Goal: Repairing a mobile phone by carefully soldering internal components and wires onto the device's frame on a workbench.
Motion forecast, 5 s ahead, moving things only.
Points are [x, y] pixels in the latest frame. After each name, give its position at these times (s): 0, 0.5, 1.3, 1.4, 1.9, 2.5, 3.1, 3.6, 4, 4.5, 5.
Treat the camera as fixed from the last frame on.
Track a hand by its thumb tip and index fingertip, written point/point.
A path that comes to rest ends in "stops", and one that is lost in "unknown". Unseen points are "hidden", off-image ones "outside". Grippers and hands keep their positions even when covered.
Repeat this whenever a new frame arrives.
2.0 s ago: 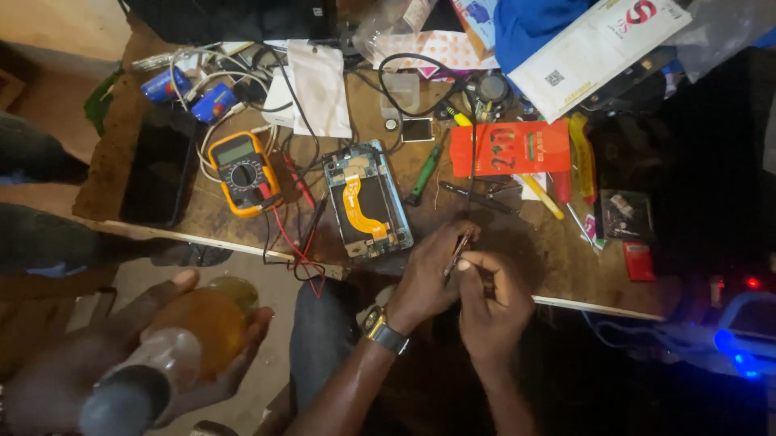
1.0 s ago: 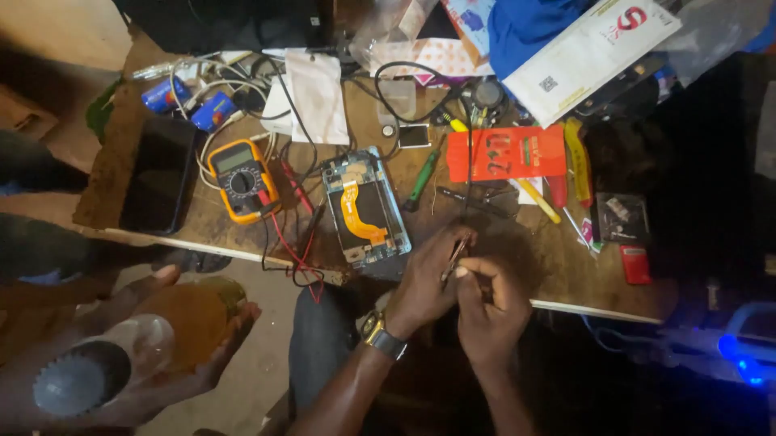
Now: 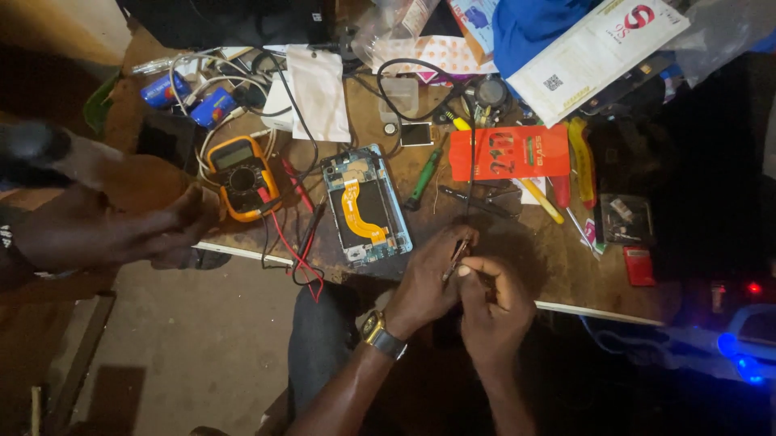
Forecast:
flat silver phone battery: [456, 259] [455, 261] [442, 251] [442, 253] [444, 255] [452, 257] [442, 282] [418, 280] [411, 275] [422, 270] [441, 268]
short piece of solder wire: [435, 201] [435, 201] [435, 201] [435, 201] [435, 201] [435, 201] [435, 201] [449, 208] [459, 214] [460, 213] [490, 220]
left hand: [470, 261]/[476, 236] [466, 255]/[478, 238] [448, 262]/[466, 232] [446, 264]/[466, 230] [448, 264]/[471, 236] [457, 264]/[481, 232] [455, 284]/[468, 269] [430, 288]/[430, 276] [417, 281]/[419, 264] [420, 279]/[427, 262] [442, 272]/[448, 261]
right hand: [471, 272]/[468, 264] [491, 273]/[489, 264] [521, 257]/[506, 243] [505, 275]/[493, 255] [512, 278]/[497, 259] [550, 275]/[534, 254] [489, 262]/[481, 247] [455, 233]/[440, 205] [471, 246]/[467, 232] [470, 242]/[469, 227] [494, 256]/[489, 243]

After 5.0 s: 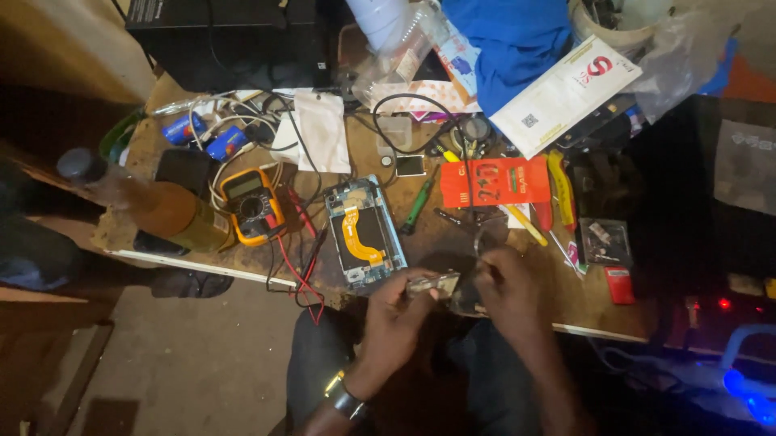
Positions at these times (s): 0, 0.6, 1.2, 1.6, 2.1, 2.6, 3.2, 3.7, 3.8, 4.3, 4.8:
flat silver phone battery: [433, 286] [452, 273] [447, 260] [463, 264] [460, 265] [449, 259] [447, 252] stops
short piece of solder wire: [478, 242] [501, 259] [502, 265] [498, 270] [502, 267] [502, 265] [499, 271] [445, 321] [445, 325] [470, 355] [477, 407]
left hand: [434, 290]/[439, 280] [452, 279]/[462, 271] [439, 260]/[438, 244] [450, 270]/[455, 264] [451, 273]/[451, 258] [441, 259]/[441, 256] [437, 281]/[420, 238] [458, 314]/[465, 307] [456, 319]/[458, 309] [466, 339]/[462, 344] [466, 384]/[473, 388]
right hand: [483, 276]/[478, 264] [494, 287]/[493, 274] [494, 290]/[497, 275] [496, 290]/[499, 277] [497, 289]/[502, 278] [496, 289]/[500, 278] [496, 291]/[503, 279] [461, 339]/[462, 324] [465, 342]/[466, 331] [479, 364]/[473, 361] [492, 410]/[480, 411]

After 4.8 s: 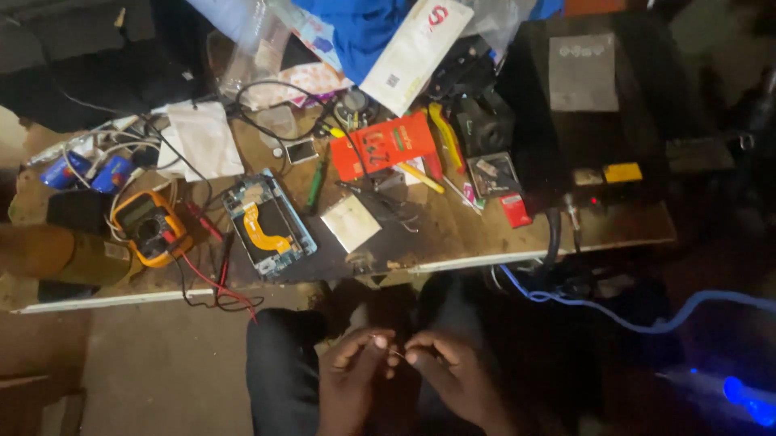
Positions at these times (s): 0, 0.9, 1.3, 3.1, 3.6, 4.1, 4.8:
short piece of solder wire: [394, 352] [414, 373] [414, 374] [350, 362] [416, 418] [389, 400] [363, 337]
black-handled soldering iron: hidden hidden hidden hidden [503, 388] [399, 360] [440, 252]
left hand: [383, 336]/[396, 339] [392, 349]/[403, 350] [390, 348]/[402, 347] [365, 349]/[383, 341] [433, 415]/[440, 424] [410, 381]/[414, 411] [369, 314]/[381, 316]
right hand: [412, 353]/[406, 357] [495, 315]/[494, 297] [488, 349]/[489, 330] unknown

